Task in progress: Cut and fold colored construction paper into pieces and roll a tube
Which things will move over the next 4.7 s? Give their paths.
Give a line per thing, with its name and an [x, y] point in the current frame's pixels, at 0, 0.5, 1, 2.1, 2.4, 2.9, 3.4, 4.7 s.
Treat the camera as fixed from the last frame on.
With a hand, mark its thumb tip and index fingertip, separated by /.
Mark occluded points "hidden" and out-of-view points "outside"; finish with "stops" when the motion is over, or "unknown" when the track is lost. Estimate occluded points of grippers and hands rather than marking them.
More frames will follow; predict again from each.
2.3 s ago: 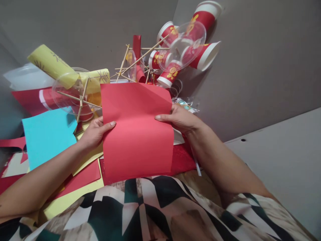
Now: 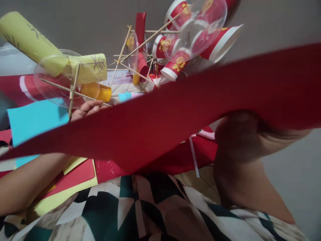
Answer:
large red construction paper sheet: hidden hidden [139, 170] [135, 172] [136, 173] [137, 172] [132, 171] [131, 164]
stack of small pink and blue papers: [129, 96] [129, 96] [129, 96] [132, 105] [134, 100] [134, 98] hidden [132, 92]

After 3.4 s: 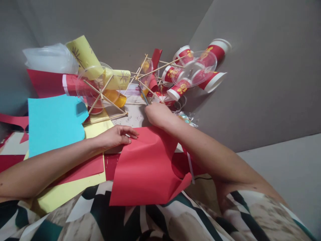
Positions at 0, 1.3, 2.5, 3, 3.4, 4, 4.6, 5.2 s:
large red construction paper sheet: [143, 167] [143, 161] [137, 141] [143, 134] [144, 132] [146, 132] [148, 142] [149, 139]
left hand: [134, 144]/[138, 136] [133, 140]/[136, 133] [123, 115]/[123, 106] [131, 121]/[130, 120] [131, 122]/[130, 120] [131, 122]/[131, 119] [130, 122]/[130, 118] [132, 120]/[131, 120]

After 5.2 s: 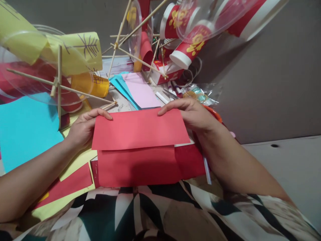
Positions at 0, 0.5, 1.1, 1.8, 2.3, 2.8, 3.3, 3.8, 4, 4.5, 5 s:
large red construction paper sheet: [139, 144] [137, 140] [138, 146] [132, 150] [132, 154] [127, 156] [130, 150] [132, 130] [135, 131] [135, 137] [135, 148]
left hand: [110, 119]/[110, 119] [100, 110]/[107, 106] [111, 117]/[108, 118] [108, 117]/[109, 117] [110, 121]/[111, 126] [111, 123]/[109, 132] [105, 115]/[103, 123] [106, 117]/[111, 114] [106, 117]/[112, 113] [107, 115]/[112, 114] [103, 114]/[103, 119]

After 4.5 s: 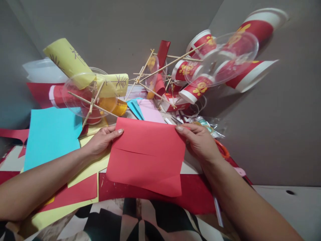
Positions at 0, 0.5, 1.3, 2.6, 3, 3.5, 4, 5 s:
large red construction paper sheet: [147, 155] [145, 165] [142, 148] [148, 148] [149, 145] [142, 148] [152, 138] [159, 141]
left hand: [125, 131]/[128, 131] [122, 129]/[120, 134] [117, 124]/[118, 124] [117, 125]/[118, 125] [125, 131]/[123, 124] [122, 132]/[116, 118] [118, 126]/[120, 118] [131, 146]/[132, 131]
right hand: [175, 127]/[175, 131] [170, 132]/[166, 132] [173, 140]/[164, 133] [178, 146]/[171, 143] [171, 145]/[169, 134] [169, 148]/[164, 137] [179, 132]/[175, 127] [189, 137]/[186, 129]

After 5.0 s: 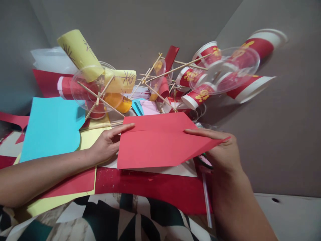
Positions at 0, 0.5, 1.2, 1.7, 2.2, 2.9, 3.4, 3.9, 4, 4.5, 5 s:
large red construction paper sheet: [160, 139] [165, 147] [160, 144] [158, 133] [159, 120] [158, 119] [159, 123] [155, 127] [154, 130] [153, 132] [156, 138]
left hand: [133, 142]/[135, 127] [132, 146]/[138, 139] [131, 147]/[138, 141] [129, 150]/[141, 145] [131, 135]/[131, 143] [127, 134]/[127, 140] [129, 131]/[121, 121] [129, 124]/[129, 116] [129, 125]/[130, 120] [129, 127]/[129, 124] [132, 128]/[131, 127]
right hand: [189, 138]/[187, 130] [196, 142]/[195, 133] [197, 142]/[196, 138] [198, 140]/[196, 136] [196, 133]/[193, 130] [192, 126]/[190, 126] [189, 129]/[191, 132] [186, 133]/[191, 137] [182, 134]/[188, 139] [184, 130]/[183, 116] [186, 131]/[184, 137]

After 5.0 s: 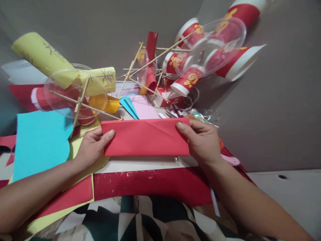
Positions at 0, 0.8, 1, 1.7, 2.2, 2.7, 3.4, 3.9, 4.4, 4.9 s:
large red construction paper sheet: [145, 137] [143, 142] [144, 143] [146, 158] [144, 138] [152, 150] [151, 160] [154, 159] [160, 148] [149, 151]
left hand: [118, 132]/[119, 130] [115, 129]/[113, 130] [117, 129]/[113, 132] [127, 150]/[125, 152] [118, 131]/[116, 133] [122, 135]/[123, 132] [150, 180]/[156, 151] [152, 158]/[151, 133] [132, 147]/[128, 125] [117, 150]/[115, 137]
right hand: [175, 124]/[175, 131] [172, 125]/[174, 134] [173, 125]/[173, 133] [169, 130]/[166, 130] [189, 110]/[181, 102] [164, 128]/[165, 123] [158, 136]/[155, 135] [160, 139]/[158, 137] [152, 121]/[148, 120] [159, 152]/[152, 140]

